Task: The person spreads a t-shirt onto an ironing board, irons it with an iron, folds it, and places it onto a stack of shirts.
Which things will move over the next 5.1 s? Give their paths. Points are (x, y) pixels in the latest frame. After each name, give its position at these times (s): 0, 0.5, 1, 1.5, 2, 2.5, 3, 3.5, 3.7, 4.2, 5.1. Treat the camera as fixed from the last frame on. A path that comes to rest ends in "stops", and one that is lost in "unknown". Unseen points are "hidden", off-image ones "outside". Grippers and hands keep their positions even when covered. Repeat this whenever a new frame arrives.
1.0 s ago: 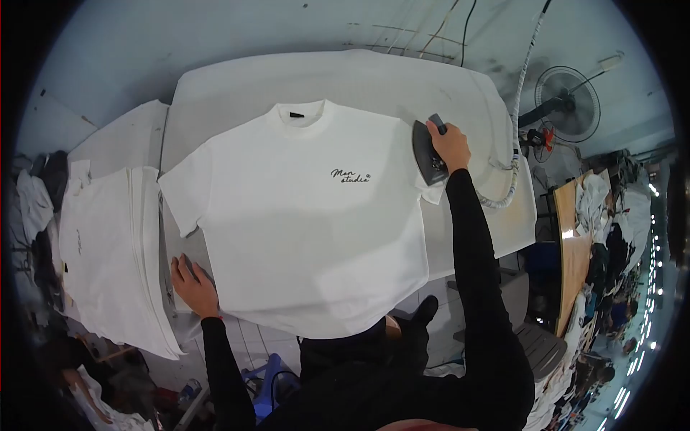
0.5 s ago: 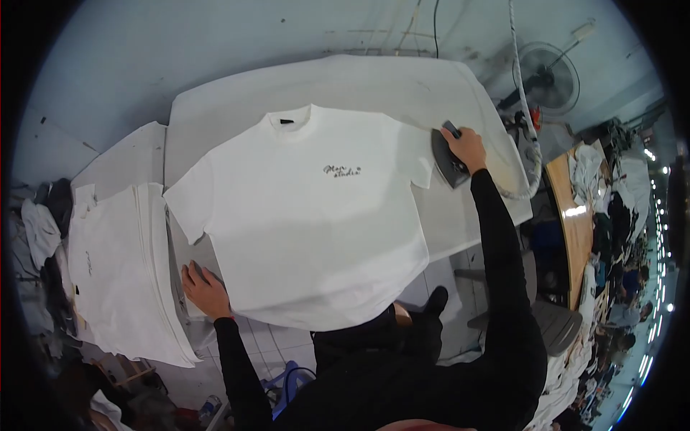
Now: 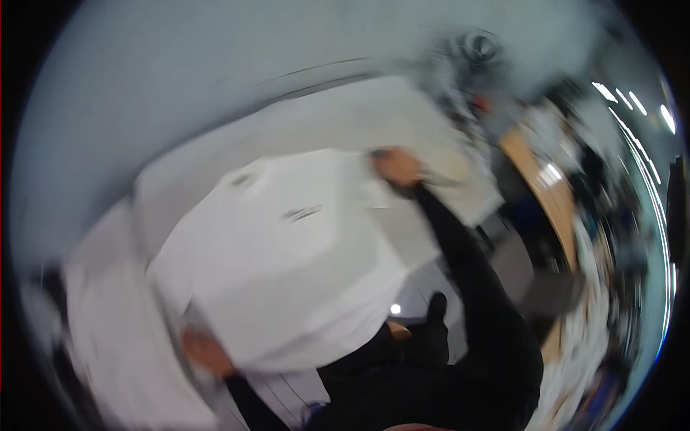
steam iron with hose: (390, 172) (305, 210) (218, 252) (179, 254) (199, 259) (272, 190) (276, 174) (268, 206) (248, 212) (235, 233) (428, 195)

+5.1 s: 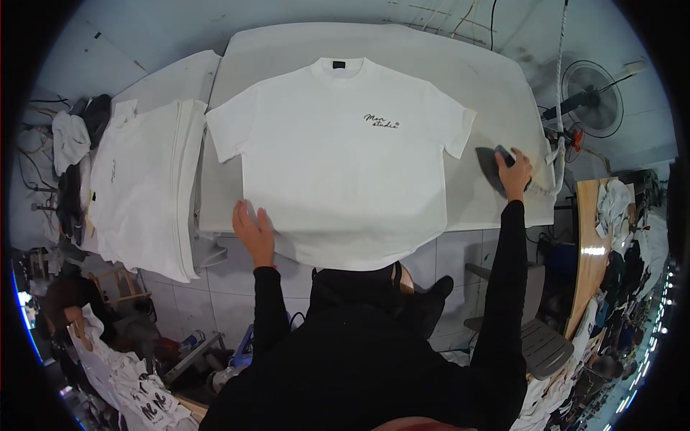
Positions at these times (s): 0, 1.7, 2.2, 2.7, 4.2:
white t-shirt with black lettering: (342, 162) hidden (92, 109) (94, 194) (134, 198)

